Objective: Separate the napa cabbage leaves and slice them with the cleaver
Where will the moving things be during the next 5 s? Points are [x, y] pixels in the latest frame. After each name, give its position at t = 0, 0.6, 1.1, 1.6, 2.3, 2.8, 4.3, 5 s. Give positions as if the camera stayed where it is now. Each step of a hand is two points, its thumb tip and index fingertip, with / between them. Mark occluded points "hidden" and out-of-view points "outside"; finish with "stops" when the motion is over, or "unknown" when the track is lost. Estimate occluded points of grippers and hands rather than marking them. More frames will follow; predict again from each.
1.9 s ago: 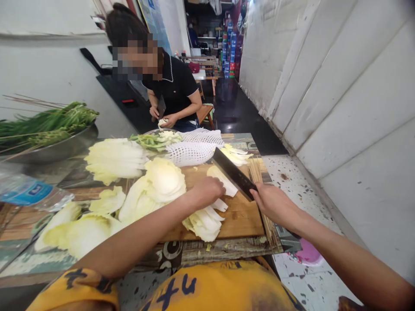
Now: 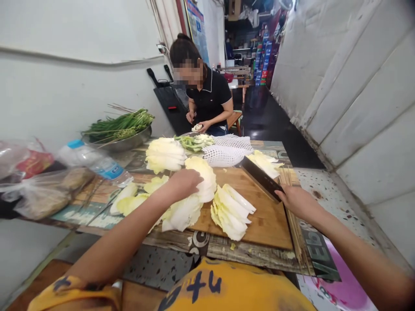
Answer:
black cleaver: [263, 179] [272, 172] [247, 180] [243, 177] [267, 168] [260, 180] [259, 181] [265, 169]
napa cabbage leaf: [202, 177] [244, 179] [239, 186] [240, 181] [237, 200] hidden hidden hidden
napa cabbage leaf: hidden [201, 178] [201, 178] [201, 178] [201, 178] hidden [248, 186] [237, 184]
left hand: [199, 186]/[200, 185] [250, 194]/[250, 196] [247, 202]/[248, 202] [247, 200]/[248, 200] [231, 220]/[234, 221] unknown
right hand: [277, 192]/[281, 195] [286, 188]/[288, 193] [266, 190]/[270, 192] [260, 188]/[264, 191] [280, 178]/[284, 181] [275, 191]/[281, 196] [275, 193]/[279, 198] [277, 182]/[282, 185]

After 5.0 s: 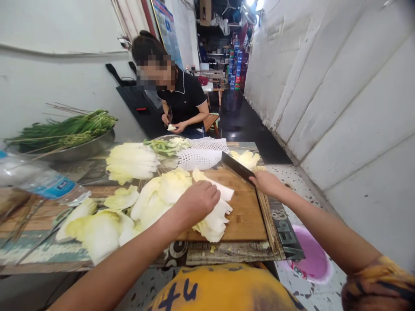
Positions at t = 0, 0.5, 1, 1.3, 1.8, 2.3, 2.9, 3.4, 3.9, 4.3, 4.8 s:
black cleaver: [240, 168] [231, 173] [236, 172] [252, 161] [225, 178] [227, 178] [236, 170] [234, 174] [251, 161] [232, 179] [229, 177]
napa cabbage leaf: [175, 185] [173, 186] [166, 169] [222, 176] [218, 183] [219, 185] hidden hidden hidden hidden hidden
napa cabbage leaf: hidden hidden [180, 186] [180, 186] [180, 186] [180, 186] [180, 186] [179, 182] [228, 177] [222, 183] [224, 183]
left hand: [212, 200]/[213, 202] [173, 201]/[184, 191] [176, 171]/[178, 172] [228, 187]/[229, 189] [222, 196]/[223, 198] [222, 196]/[223, 199] unknown
right hand: [251, 179]/[255, 182] [244, 185]/[250, 187] [247, 183]/[251, 187] [260, 177]/[262, 181] [242, 186]/[246, 186] [239, 185]/[243, 185] [248, 180]/[252, 180] [247, 186]/[252, 188] [259, 175]/[261, 181] [248, 190]/[252, 194] [241, 185]/[244, 187]

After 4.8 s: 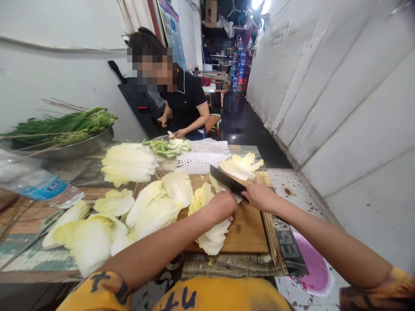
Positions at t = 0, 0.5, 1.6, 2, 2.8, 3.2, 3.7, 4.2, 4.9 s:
black cleaver: [230, 182] [240, 173] [240, 179] [256, 168] [233, 184] [234, 181] [238, 178] [235, 180] [236, 180]
napa cabbage leaf: [178, 187] [178, 187] [168, 152] [226, 182] [224, 186] [219, 188] [211, 202] hidden hidden
left hand: [229, 205]/[229, 206] [229, 203]/[229, 206] [167, 157]/[164, 166] [239, 199]/[239, 200] [230, 205]/[229, 207] [226, 198]/[226, 199] [191, 223]/[207, 211] [153, 255]/[137, 236] [146, 215]/[149, 197]
right hand: [242, 191]/[245, 194] [252, 184]/[258, 187] [253, 191]/[257, 195] [265, 183]/[267, 188] [246, 193]/[248, 194] [246, 188]/[251, 191] [249, 188]/[255, 190] [249, 191]/[255, 193] [249, 193]/[253, 194]

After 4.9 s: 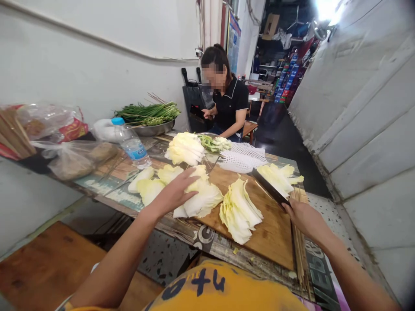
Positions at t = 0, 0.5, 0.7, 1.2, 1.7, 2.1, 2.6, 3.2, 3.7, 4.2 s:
black cleaver: [272, 188] [297, 191] [299, 193] [280, 187] [273, 192] [270, 192] [271, 187] [269, 183] [269, 183] [275, 184]
napa cabbage leaf: [202, 194] [271, 191] [266, 194] [265, 190] [262, 198] [261, 200] [259, 201] [252, 200] hidden hidden
left hand: [197, 191]/[200, 178] [273, 194]/[278, 182] [269, 190]/[271, 179] [265, 203]/[261, 202] [262, 210]/[261, 214] [261, 210]/[260, 214] [265, 204]/[262, 208] [232, 206]/[243, 203] [194, 213]/[201, 193] [188, 203]/[197, 193]
right hand: [285, 204]/[287, 207] [307, 209]/[306, 216] [312, 213]/[309, 221] [294, 206]/[295, 212] [290, 210]/[293, 214] [287, 210]/[291, 216] [284, 200]/[288, 204] [282, 199]/[287, 203] [281, 199]/[288, 204] [287, 201]/[289, 207]

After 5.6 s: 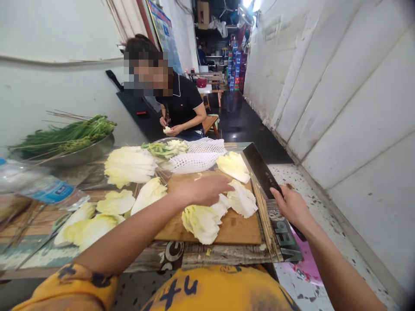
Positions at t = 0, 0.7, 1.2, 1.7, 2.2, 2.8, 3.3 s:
black cleaver: [264, 173] [268, 174] [243, 175] [236, 177] [232, 181] [230, 181] [234, 169]
napa cabbage leaf: hidden [242, 185] [221, 185] [226, 187] [224, 190] [225, 191] [217, 196]
right hand: [271, 189]/[273, 197] [277, 192]/[280, 202] [259, 191]/[262, 197] [252, 189]/[256, 193] [247, 190]/[250, 193] [243, 190]/[248, 192] [247, 180]/[251, 178]

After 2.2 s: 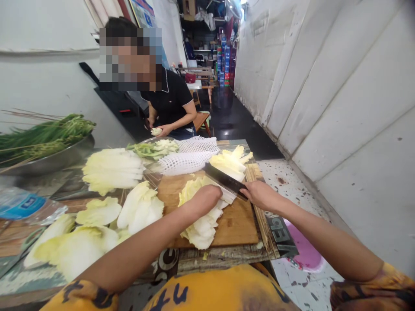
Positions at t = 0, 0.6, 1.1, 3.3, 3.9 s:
black cleaver: [227, 181] [225, 181] [228, 168] [226, 175] [226, 173]
napa cabbage leaf: [219, 190] [219, 191] [211, 198] hidden hidden
napa cabbage leaf: [78, 251] [78, 251] [78, 251] [78, 210] [142, 177]
left hand: [214, 194]/[218, 200] [214, 194]/[218, 201] [205, 197]/[209, 204] [84, 222]/[61, 204] [151, 180]/[141, 160]
right hand: [242, 189]/[245, 192] [238, 190]/[243, 191] [241, 179]/[246, 177] [237, 185]/[243, 187] [239, 183]/[242, 185]

